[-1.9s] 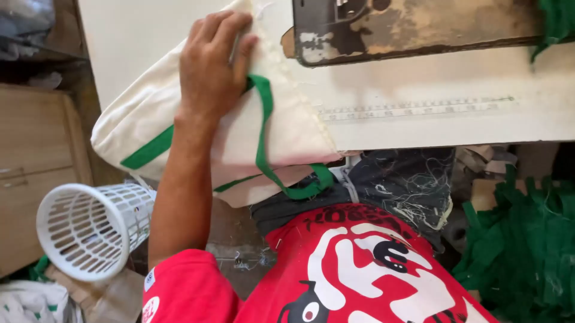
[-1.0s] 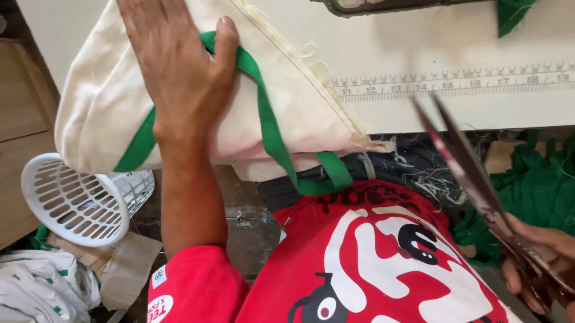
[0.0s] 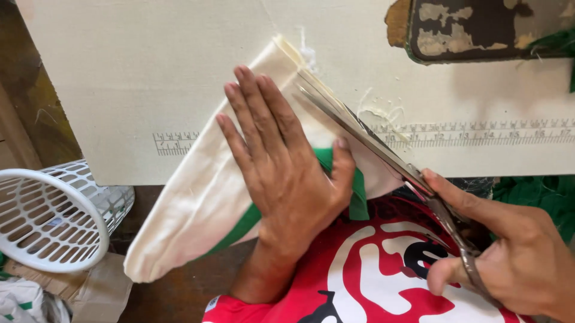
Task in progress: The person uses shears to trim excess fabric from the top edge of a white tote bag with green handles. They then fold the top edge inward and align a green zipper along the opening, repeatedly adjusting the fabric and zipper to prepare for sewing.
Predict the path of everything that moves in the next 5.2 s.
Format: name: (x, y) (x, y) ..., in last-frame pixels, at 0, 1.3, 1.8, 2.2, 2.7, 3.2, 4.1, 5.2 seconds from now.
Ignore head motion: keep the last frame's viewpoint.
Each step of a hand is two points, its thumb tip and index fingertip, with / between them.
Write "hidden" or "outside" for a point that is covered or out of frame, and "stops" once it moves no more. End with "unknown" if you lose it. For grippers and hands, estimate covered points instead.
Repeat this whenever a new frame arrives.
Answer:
white tote bag with green handles: (256, 161) (194, 127) (192, 129) (199, 129) (198, 127) (235, 128) (225, 119) (211, 124)
large metal shears: (422, 188) (518, 193) (507, 235) (494, 242) (483, 233) (497, 224) (486, 241) (446, 210)
left hand: (339, 133)/(262, 82) (221, 14)/outside (372, 169)/(304, 46) (381, 170)/(295, 56) (344, 131)/(303, 61) (324, 128)/(319, 120) (364, 134)/(306, 75) (372, 144)/(293, 75)
right hand: (424, 280)/(430, 176) (484, 275)/(515, 174) outside/(504, 220) (465, 304)/(471, 208) (468, 281)/(456, 197) (516, 303)/(489, 229) (493, 309)/(467, 208) (434, 252)/(411, 167)

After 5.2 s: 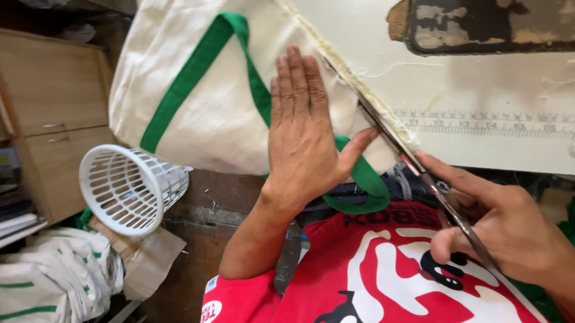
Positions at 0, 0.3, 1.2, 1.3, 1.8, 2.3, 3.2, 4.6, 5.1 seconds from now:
white tote bag with green handles: (243, 94) (246, 107) (65, 52) (34, 42) (193, 125) (282, 99) (324, 62) (358, 88) (318, 101)
large metal shears: (422, 175) (419, 163) outside stops
left hand: (377, 128)/(305, 59) (385, 132)/(311, 61) (214, 24)/(190, 38) (189, 60)/(170, 82) (289, 127)/(300, 122) (228, 14)/outside outside unknown
right hand: (434, 241)/(418, 157) (437, 220)/(438, 137) unknown

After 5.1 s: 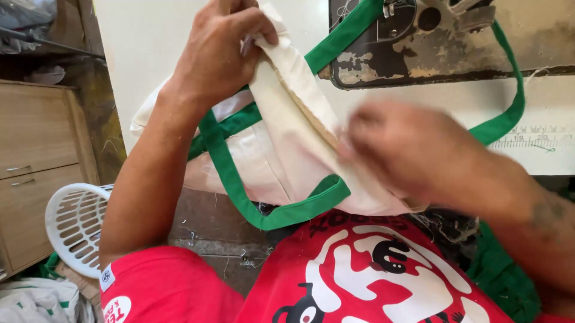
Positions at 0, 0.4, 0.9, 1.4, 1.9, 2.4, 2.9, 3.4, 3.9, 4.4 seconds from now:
white tote bag with green handles: (265, 135) (267, 124) (263, 133) (263, 136) (255, 126) (262, 127) (256, 136) (273, 134) (274, 123) (272, 121)
right hand: (342, 159)/(345, 145) (318, 114)/(293, 67) (314, 126)/(296, 73) (320, 131)/(309, 64) (326, 130)/(308, 67) (326, 128)/(300, 65) (347, 177)/(335, 126) (375, 154)/(382, 135) (350, 138)/(365, 131) (322, 110)/(346, 90)

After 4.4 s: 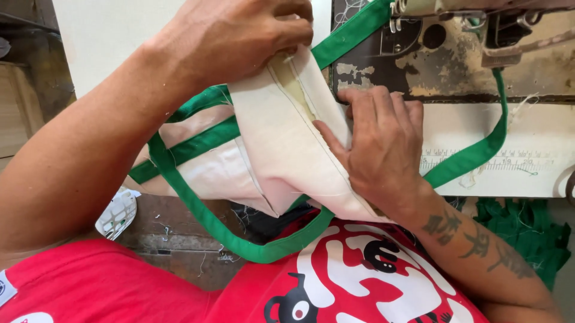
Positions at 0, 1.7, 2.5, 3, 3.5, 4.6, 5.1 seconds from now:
white tote bag with green handles: (265, 130) (274, 110) (275, 118) (278, 113) (265, 114) stops
green zipper: hidden hidden hidden hidden hidden (433, 242) (404, 249)
left hand: (288, 31)/(290, 35) (376, 58)/(370, 0) (386, 87)/(379, 1) (377, 93)/(384, 9) (498, 258)/(481, 195) (437, 299)/(427, 173) (393, 170)/(377, 186)
right hand: (318, 118)/(345, 98) (504, 56)/(572, 44) (382, 107)/(391, 52) unknown

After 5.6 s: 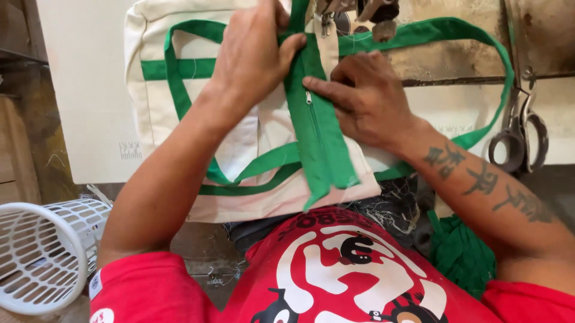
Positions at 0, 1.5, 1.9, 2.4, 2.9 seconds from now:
white tote bag with green handles: (243, 112) (240, 105) (240, 105) (236, 102) (238, 101)
left hand: (307, 34)/(282, 27) (320, 76)/(315, 44) (320, 77)/(318, 42) (318, 87)/(319, 56) (318, 86)/(324, 56)
right hand: (332, 93)/(305, 81) (331, 80)/(327, 50) (328, 83)/(320, 52) (329, 94)/(370, 27) (325, 90)/(327, 51)

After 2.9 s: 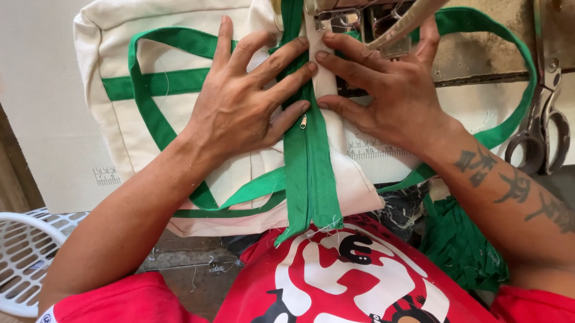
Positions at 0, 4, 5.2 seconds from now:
white tote bag with green handles: (220, 117) (234, 148) (230, 178)
green zipper: (306, 135) (312, 134) (329, 170)
left hand: (311, 100)/(317, 65) (287, 141)/(295, 86) (309, 201)/(324, 161)
right hand: (319, 98)/(320, 56) (453, 100)/(455, 79) (340, 213)/(355, 224)

